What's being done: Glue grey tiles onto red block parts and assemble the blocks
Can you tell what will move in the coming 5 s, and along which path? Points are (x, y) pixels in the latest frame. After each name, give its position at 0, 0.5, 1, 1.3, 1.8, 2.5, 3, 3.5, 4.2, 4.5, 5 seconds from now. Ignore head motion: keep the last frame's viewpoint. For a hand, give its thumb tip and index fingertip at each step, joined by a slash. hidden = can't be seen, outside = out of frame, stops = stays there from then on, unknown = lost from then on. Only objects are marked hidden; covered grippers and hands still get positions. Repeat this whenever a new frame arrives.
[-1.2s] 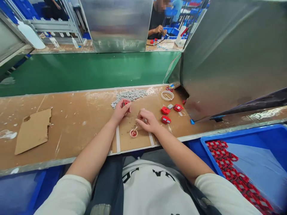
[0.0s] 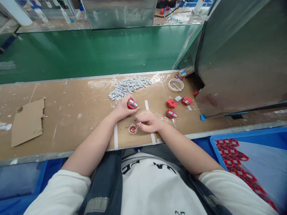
red block part with windows: (132, 105) (135, 107) (135, 108) (134, 106) (119, 91) (120, 94) (122, 95) (126, 97) stops
thin wooden glue stick: (137, 127) (144, 107) (142, 107) (142, 111) (134, 126) stops
small grey tile: hidden hidden hidden hidden hidden (134, 93) (132, 96) (137, 92) (132, 98) (130, 97) (129, 98)
left hand: (138, 109)/(133, 104) (136, 113)/(133, 108) (136, 113)/(132, 109) (137, 111)/(134, 106) (127, 91)/(123, 86) (128, 94)/(122, 91) (130, 96)/(125, 92) (133, 99)/(128, 94) (131, 100)/(128, 95) stops
right hand: (136, 124)/(147, 124) (146, 104)/(150, 111) (142, 105)/(148, 112) (145, 109)/(149, 115) (138, 97)/(140, 102) (132, 90)/(135, 93) (132, 97)/(135, 100) (137, 91)/(138, 96) (132, 97)/(133, 100) (131, 97)/(130, 98) (130, 98)/(132, 100)

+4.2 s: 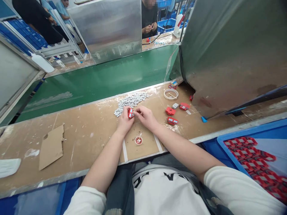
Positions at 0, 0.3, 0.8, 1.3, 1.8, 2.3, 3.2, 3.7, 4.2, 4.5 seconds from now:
right hand: (134, 112)/(135, 115) (133, 112)/(133, 113) (132, 113)/(134, 115) (132, 114)/(135, 119) (132, 115)/(134, 120) (132, 115)/(137, 120) (132, 115)/(136, 121) (133, 117)/(134, 119) (133, 117)/(137, 121) (133, 116)/(135, 119)

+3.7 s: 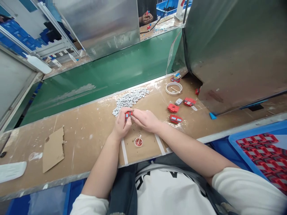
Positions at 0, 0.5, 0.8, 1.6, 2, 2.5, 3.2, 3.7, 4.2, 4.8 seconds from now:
red block part with windows: (128, 115) (128, 115) (129, 114) (122, 116) (125, 113) (128, 116) (134, 119) stops
thin wooden glue stick: (139, 139) (139, 139) (139, 139) (139, 139) (138, 140) (139, 141) (141, 120) (140, 116) (140, 118) (141, 138)
left hand: (129, 117)/(132, 111) (131, 118)/(130, 112) (128, 115)/(131, 110) (121, 113)/(123, 110) (123, 109)/(124, 107) (127, 107)/(132, 111) (135, 111)/(138, 115) stops
right hand: (131, 118)/(133, 119) (131, 117)/(136, 121) (132, 116)/(134, 119) (135, 134)/(144, 135) (136, 138)/(144, 139) (138, 139)/(148, 139) (144, 116)/(151, 122) (141, 114)/(147, 120) (141, 117)/(148, 122) (140, 135)/(149, 136)

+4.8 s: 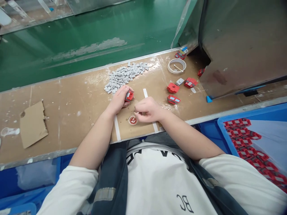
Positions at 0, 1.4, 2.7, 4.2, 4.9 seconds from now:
thin wooden glue stick: (135, 116) (134, 118) (137, 94) stops
right hand: (135, 113)/(144, 115) (134, 119)/(143, 118) (139, 90)/(148, 98) stops

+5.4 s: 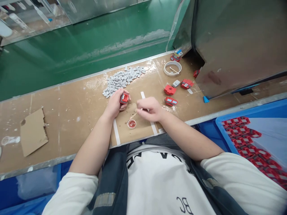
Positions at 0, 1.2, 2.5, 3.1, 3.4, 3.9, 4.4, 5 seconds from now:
red block part with windows: (125, 99) (124, 98) (126, 105) (124, 100) (120, 94) (128, 99) (129, 109) (132, 113)
grey and blue block part: (176, 83) (156, 88) (132, 98) (123, 91) (120, 87) (126, 92) (128, 100) (132, 104)
thin wooden glue stick: (134, 115) (132, 121) (132, 121) (132, 121) (132, 121) (132, 121) (132, 121) hidden
left hand: (126, 89)/(128, 93) (124, 107)/(129, 90) (120, 95)/(134, 109) (118, 90)/(130, 102) (113, 83)/(130, 96) (128, 104)/(125, 87) (133, 116)/(123, 105) (138, 118)/(125, 110)
right hand: (135, 110)/(144, 114) (152, 93)/(153, 87) (133, 102)/(127, 95) (127, 97)/(116, 84) (122, 100)/(114, 77) (128, 103)/(122, 89) (128, 113)/(128, 101) (131, 119)/(138, 109)

